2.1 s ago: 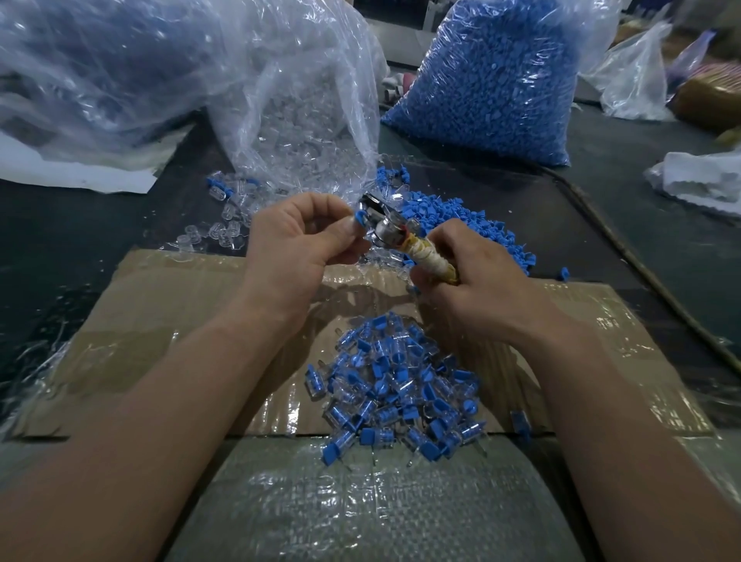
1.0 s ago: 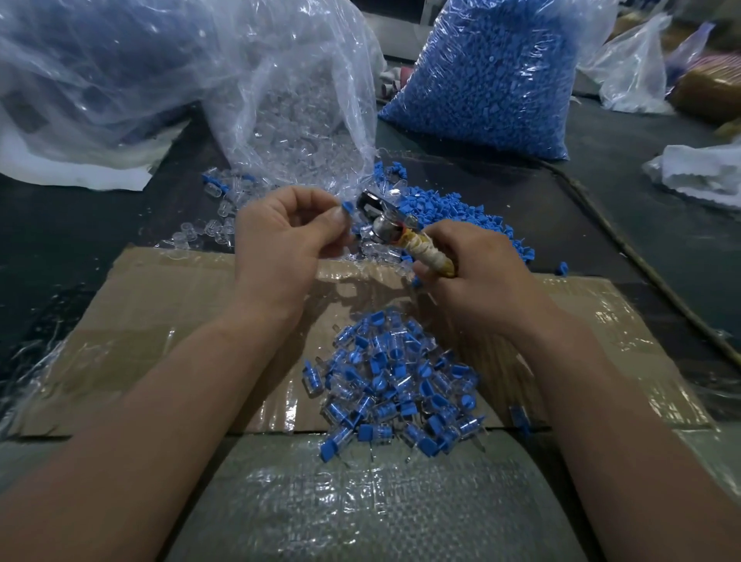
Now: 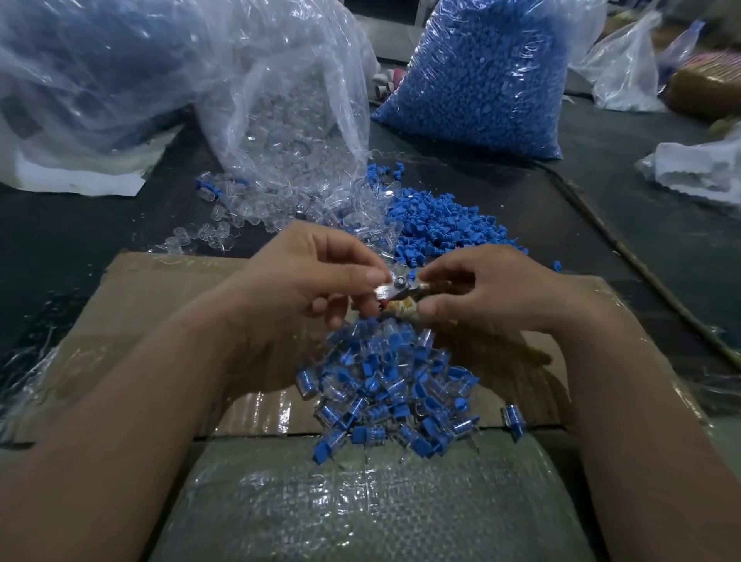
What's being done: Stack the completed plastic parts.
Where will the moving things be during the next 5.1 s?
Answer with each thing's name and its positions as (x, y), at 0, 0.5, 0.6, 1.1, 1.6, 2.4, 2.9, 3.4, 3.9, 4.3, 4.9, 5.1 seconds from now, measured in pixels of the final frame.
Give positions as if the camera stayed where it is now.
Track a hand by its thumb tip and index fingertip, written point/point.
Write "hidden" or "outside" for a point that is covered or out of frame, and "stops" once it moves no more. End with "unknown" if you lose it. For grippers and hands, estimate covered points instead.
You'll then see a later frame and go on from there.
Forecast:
small blue and clear plastic part: hidden hidden hidden hidden hidden (368, 239) (380, 243) (381, 244) (380, 250) (382, 249) (384, 254) (383, 255)
left hand: (388, 287)/(387, 290) (373, 224)/(388, 239) (371, 227)/(390, 243) (376, 237)/(371, 269) (362, 236)/(352, 239) (366, 239)/(357, 242) (370, 245)/(367, 241) (386, 256)/(381, 244) (375, 254)/(373, 251) (367, 252)/(374, 247) (384, 263)/(378, 253) (379, 263)/(376, 257)
right hand: (416, 309)/(404, 278) (398, 256)/(389, 255) (396, 256)/(383, 257) (405, 267)/(403, 262) (420, 256)/(416, 251) (422, 240)/(420, 240) (387, 242)/(388, 237) (372, 251)/(380, 239) (371, 266)/(368, 225) (382, 257)/(377, 227) (383, 257)/(375, 232) (376, 265)/(373, 235)

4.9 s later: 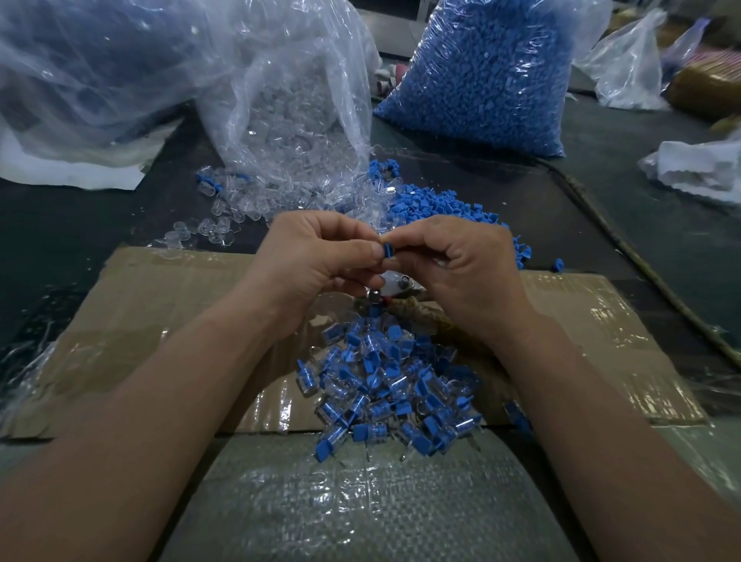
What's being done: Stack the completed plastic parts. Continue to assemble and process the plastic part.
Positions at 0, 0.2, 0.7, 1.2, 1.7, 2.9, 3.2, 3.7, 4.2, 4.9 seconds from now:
metal pliers with yellow taped handles: (402, 301) (402, 301) (407, 303) (409, 286) (428, 241) (402, 236) (397, 234) (394, 234) (405, 230) (425, 289)
small blue and clear plastic part: (387, 250) (386, 252) (373, 238) (366, 231) (351, 215) (354, 215) (350, 215) (346, 217) (333, 200) (411, 314)
left hand: (387, 260)/(381, 249) (381, 259)/(378, 253) (371, 241)/(368, 238) (362, 237)/(361, 234) (349, 223)/(347, 219) (354, 224)/(355, 217) (351, 220)/(352, 216) (349, 222)/(350, 219) (326, 206)/(328, 199) (408, 310)/(406, 299)
right hand: (385, 253)/(377, 228) (378, 261)/(376, 232) (451, 354)/(425, 281) (437, 307)/(421, 278) (446, 264)/(450, 248) (403, 267)/(412, 252) (399, 263)/(408, 251) (399, 265)/(409, 257) (412, 264)/(411, 243) (407, 316)/(410, 263)

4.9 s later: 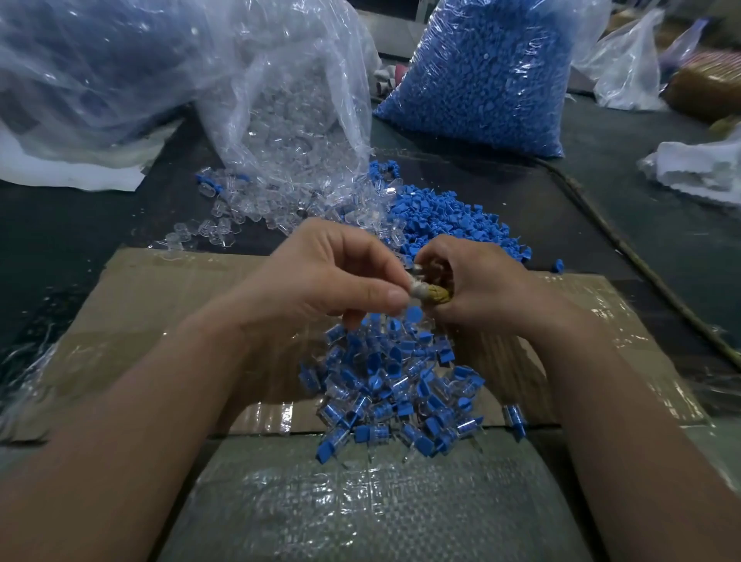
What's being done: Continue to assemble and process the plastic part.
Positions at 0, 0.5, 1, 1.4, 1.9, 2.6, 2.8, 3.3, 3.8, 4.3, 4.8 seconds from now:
metal pliers with yellow taped handles: (426, 290) (405, 292) stops
left hand: (410, 312)/(408, 300) (353, 197)/(358, 224) (343, 198)/(348, 222) (344, 202)/(351, 224) (370, 231)/(366, 222) (355, 238)/(365, 221) (355, 240)/(365, 224) (365, 244)/(368, 233) (370, 248)/(364, 238) (384, 258)/(383, 241) (379, 253)/(380, 244)
right hand: (407, 317)/(410, 264) (405, 274)/(412, 272) (407, 254)/(383, 251) (400, 262)/(398, 259) (413, 224)/(414, 224) (402, 232)/(391, 207) (415, 237)/(397, 216) (441, 220)/(418, 217) (394, 240)/(399, 221) (378, 247)/(388, 236) (371, 267)/(369, 209)

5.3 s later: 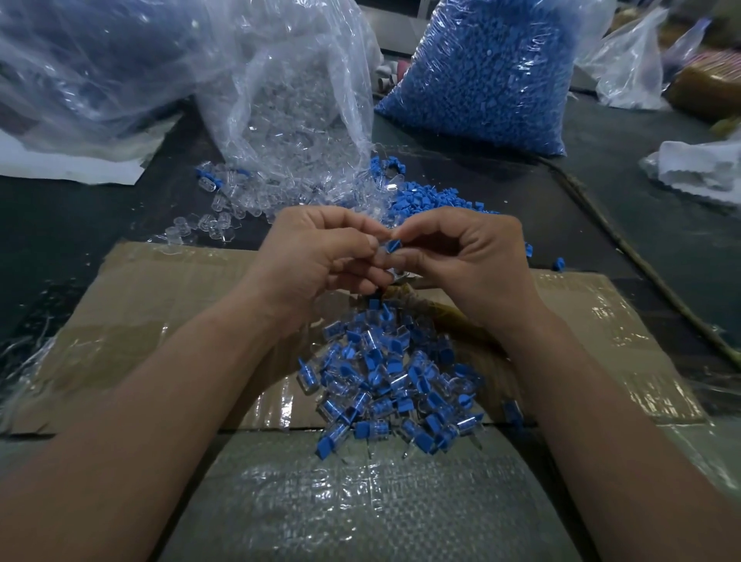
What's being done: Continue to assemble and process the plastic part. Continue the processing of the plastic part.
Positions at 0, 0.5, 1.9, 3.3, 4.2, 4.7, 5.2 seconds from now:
metal pliers with yellow taped handles: (404, 293) (404, 293) (410, 283) (402, 229) (406, 229) (426, 278) (409, 289)
small blue and clear plastic part: (391, 246) (392, 245) (377, 232) (351, 204) (340, 200) (406, 318) hidden
left hand: (374, 248)/(387, 241) (380, 251)/(385, 244) (369, 237)/(368, 233) (353, 210)/(351, 203) (334, 206)/(334, 199) (407, 308)/(411, 307) (347, 209)/(352, 219)
right hand: (386, 256)/(388, 217) (384, 254)/(387, 209) (434, 306)/(420, 266) (401, 260)/(409, 244) (419, 259)/(411, 229) (411, 300)/(415, 266) (420, 282)/(411, 267)

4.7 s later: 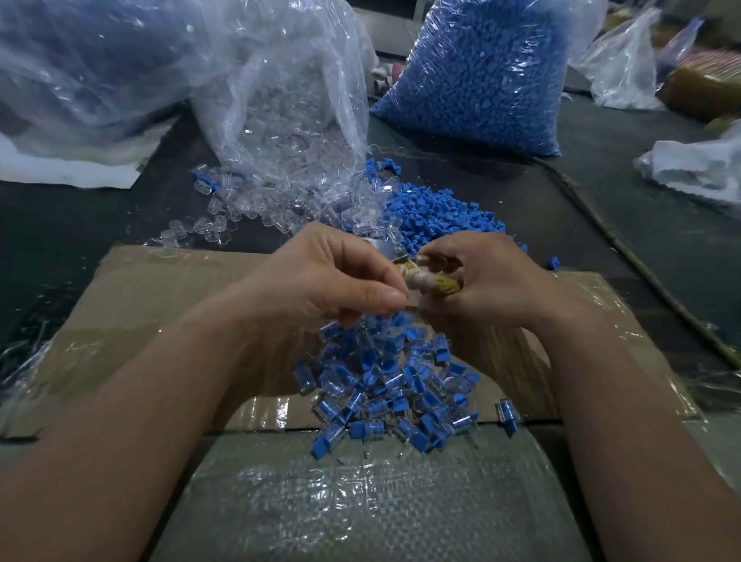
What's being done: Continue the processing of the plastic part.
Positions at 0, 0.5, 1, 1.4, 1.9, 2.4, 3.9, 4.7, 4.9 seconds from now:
metal pliers with yellow taped handles: (421, 278) (404, 290) (398, 288) stops
left hand: (400, 308)/(405, 307) (342, 211)/(346, 220) (345, 213)/(344, 221) (345, 213)/(344, 223) (349, 215)/(348, 225) (348, 216)/(350, 226) (369, 238)/(366, 223) (371, 242)/(377, 225) (365, 239)/(370, 227)
right hand: (407, 301)/(410, 267) (414, 282)/(406, 268) (408, 245)/(375, 214) (405, 246)/(400, 235) (407, 249)/(398, 240) (420, 244)/(409, 231) (413, 211)/(412, 209) (381, 240)/(380, 228) (379, 247)/(374, 230)

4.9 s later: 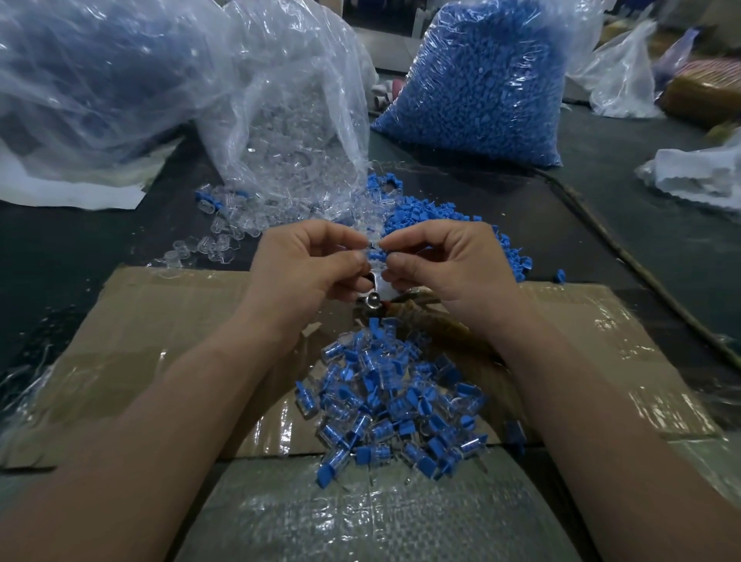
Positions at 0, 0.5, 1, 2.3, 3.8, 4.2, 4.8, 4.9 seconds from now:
metal pliers with yellow taped handles: (401, 305) (401, 305) (401, 305) (401, 305) (409, 286) (435, 225) (398, 248) (399, 248)
small blue and clear plastic part: (376, 254) (376, 260) (378, 256) (383, 264) (354, 236) (344, 225) stops
left hand: (367, 257)/(372, 246) (377, 265)/(380, 254) (379, 265)/(377, 256) (381, 273)/(380, 263) (350, 249)/(351, 237) (342, 234)/(340, 226) (345, 233)/(345, 225) (343, 234)/(347, 225)
right hand: (382, 265)/(377, 249) (364, 270)/(374, 258) (368, 277)/(371, 244) (376, 273)/(378, 226) (437, 298)/(423, 286) (432, 251)/(443, 244) (398, 274)/(402, 257) (399, 276)/(403, 260)

